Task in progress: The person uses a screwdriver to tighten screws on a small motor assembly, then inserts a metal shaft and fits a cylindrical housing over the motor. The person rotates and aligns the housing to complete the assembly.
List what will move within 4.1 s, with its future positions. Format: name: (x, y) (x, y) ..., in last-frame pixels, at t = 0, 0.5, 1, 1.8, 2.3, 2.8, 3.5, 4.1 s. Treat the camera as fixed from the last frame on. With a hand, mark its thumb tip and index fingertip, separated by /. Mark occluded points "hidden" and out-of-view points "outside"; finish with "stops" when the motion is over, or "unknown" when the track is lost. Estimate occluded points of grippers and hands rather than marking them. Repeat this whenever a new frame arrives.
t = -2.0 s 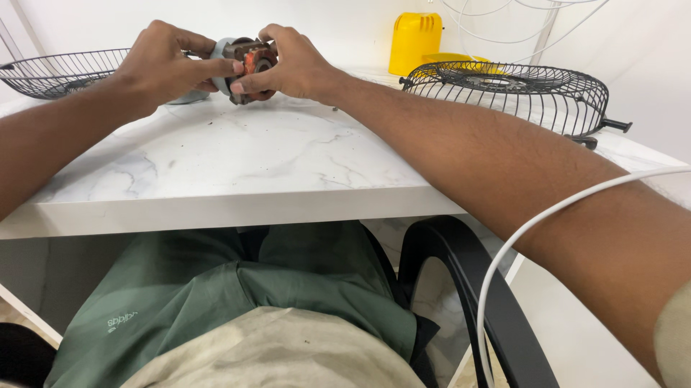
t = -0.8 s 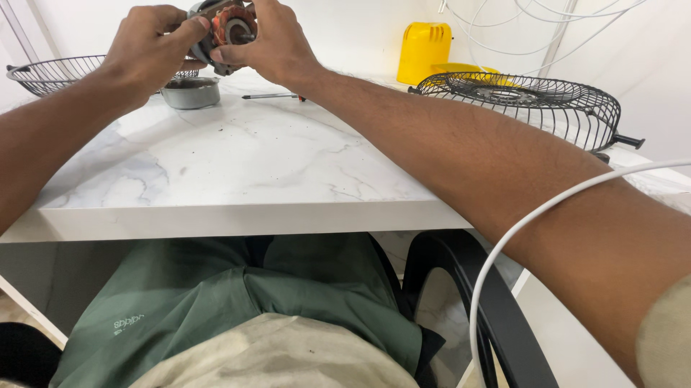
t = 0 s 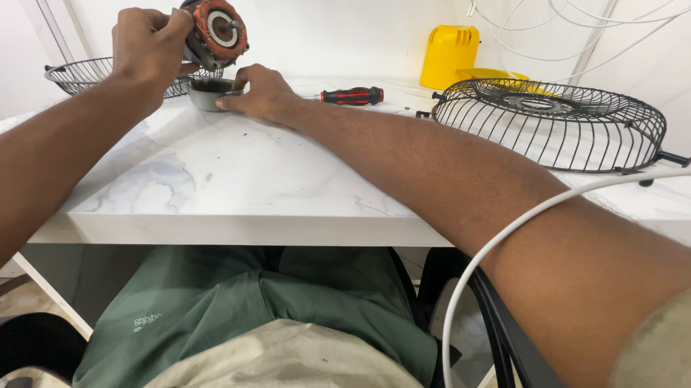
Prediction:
fan motor with copper windings and shaft: (213, 33) (205, 39) (229, 49) (241, 61) (239, 60) (239, 58) (244, 49) (244, 49)
gray cylindrical motor housing cap: (211, 94) (242, 95) (275, 69) (273, 76) (272, 67) (269, 60) (279, 51) (282, 51)
left hand: (186, 14)/(191, 39) (172, 17)/(181, 43) (208, 29)/(211, 57) (242, 54)/(229, 52) (239, 43)/(240, 59) (237, 37)/(243, 59) (237, 37)/(248, 40) (242, 49)/(259, 42)
right hand: (222, 109)/(241, 98) (255, 76)/(254, 80) (291, 43)/(288, 49) (261, 69)/(289, 61) (249, 71)/(282, 42) (249, 66)/(276, 28) (257, 72)/(275, 28) (266, 79)/(282, 22)

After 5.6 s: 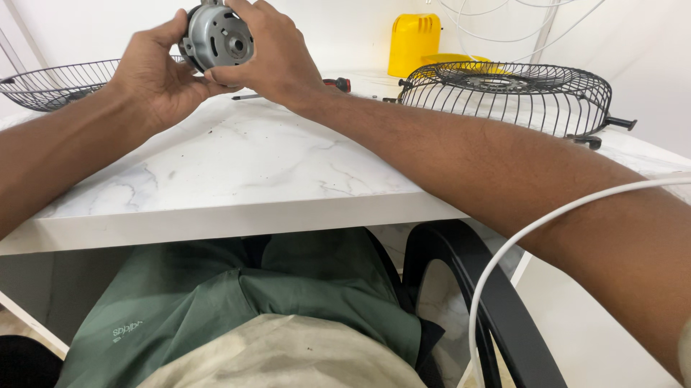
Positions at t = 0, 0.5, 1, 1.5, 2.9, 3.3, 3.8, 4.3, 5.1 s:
fan motor with copper windings and shaft: (191, 39) (192, 37) (201, 34) (202, 28) (240, 60) (242, 66) (249, 66) stops
gray cylindrical motor housing cap: (221, 38) (222, 39) (230, 42) (233, 41) (245, 92) (254, 96) stops
small metal screw: hidden hidden hidden hidden hidden hidden (350, 107) (349, 105) (271, 61)
left hand: (179, 17)/(204, 38) (186, 15)/(210, 29) (194, 22)/(205, 8) (237, 51)/(208, 17) (229, 116)/(230, 37) (240, 102)/(232, 50) (250, 94)/(241, 54) (246, 79)/(243, 54) (248, 100)/(252, 52)
right hand: (214, 80)/(225, 5) (216, 81)/outside (224, 81)/(247, 3) (219, 94)/(249, 17) (280, 109)/(249, 44) (283, 103)/(249, 50) (340, 68)/(334, 70) (353, 102)/(344, 102) (269, 53)/(274, 43)

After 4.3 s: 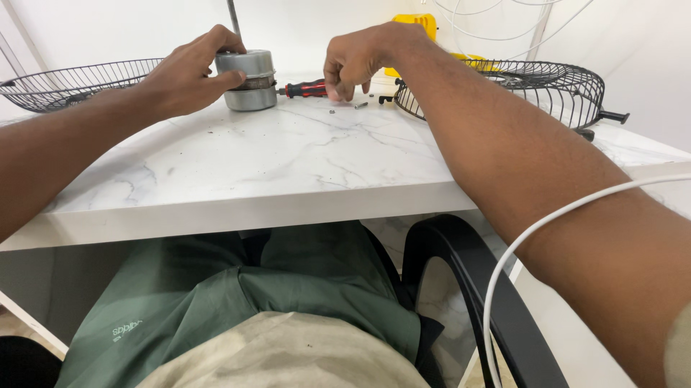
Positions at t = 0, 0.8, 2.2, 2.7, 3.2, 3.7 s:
small metal screw: (344, 102) (266, 61) (262, 68) (260, 69) hidden hidden
left hand: (240, 78)/(237, 54) (243, 100)/(246, 52) (242, 98)/(246, 49) (243, 98)/(245, 49) (243, 99)/(246, 51) (254, 99)/(251, 50)
right hand: (348, 99)/(339, 100) (264, 52)/(268, 42) (255, 58)/(259, 57) (253, 58)/(265, 60) (285, 58)/(278, 60) (336, 112)/(333, 107)

